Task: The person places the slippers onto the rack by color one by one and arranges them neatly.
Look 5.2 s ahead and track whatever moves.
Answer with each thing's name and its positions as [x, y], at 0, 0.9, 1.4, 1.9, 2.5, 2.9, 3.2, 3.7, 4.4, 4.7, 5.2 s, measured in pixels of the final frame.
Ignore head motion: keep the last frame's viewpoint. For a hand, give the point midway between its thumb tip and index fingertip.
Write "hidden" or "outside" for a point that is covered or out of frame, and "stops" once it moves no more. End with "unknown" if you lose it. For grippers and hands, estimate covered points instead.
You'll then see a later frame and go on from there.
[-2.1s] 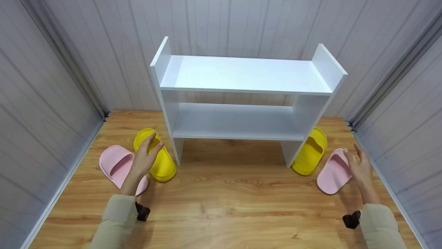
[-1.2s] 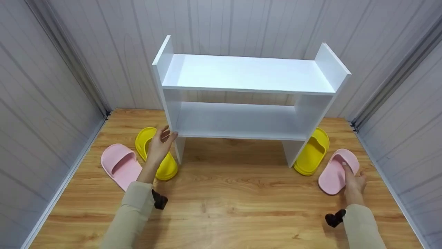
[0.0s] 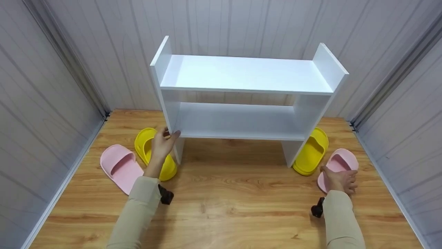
pink slipper: [338, 169] [343, 167] [338, 157] [326, 151] [320, 152] [326, 156] [331, 164] [331, 173] [312, 179] [307, 177] [297, 171]
right hand: [338, 168] [343, 165] [338, 153] [326, 146] [321, 145] [325, 149] [328, 155] [330, 167] [311, 173] [305, 172] [296, 167]

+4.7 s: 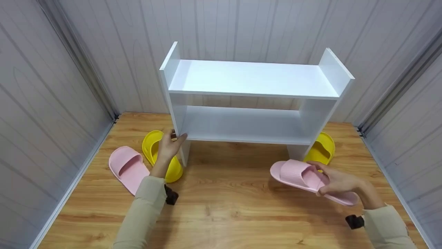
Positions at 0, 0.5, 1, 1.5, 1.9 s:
pink slipper: [312, 181] [302, 176] [291, 159] [284, 141] [283, 131]
right hand: [311, 176] [302, 171] [293, 155] [287, 139] [287, 128]

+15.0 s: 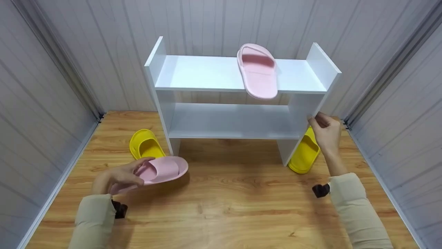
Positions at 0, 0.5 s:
pink slipper: [150, 174] [165, 171]
left hand: [148, 170] [163, 168]

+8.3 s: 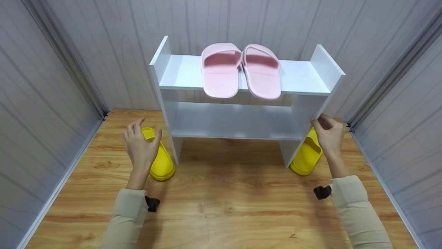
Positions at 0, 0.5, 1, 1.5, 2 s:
left hand: [150, 123] [150, 146] [154, 152] stops

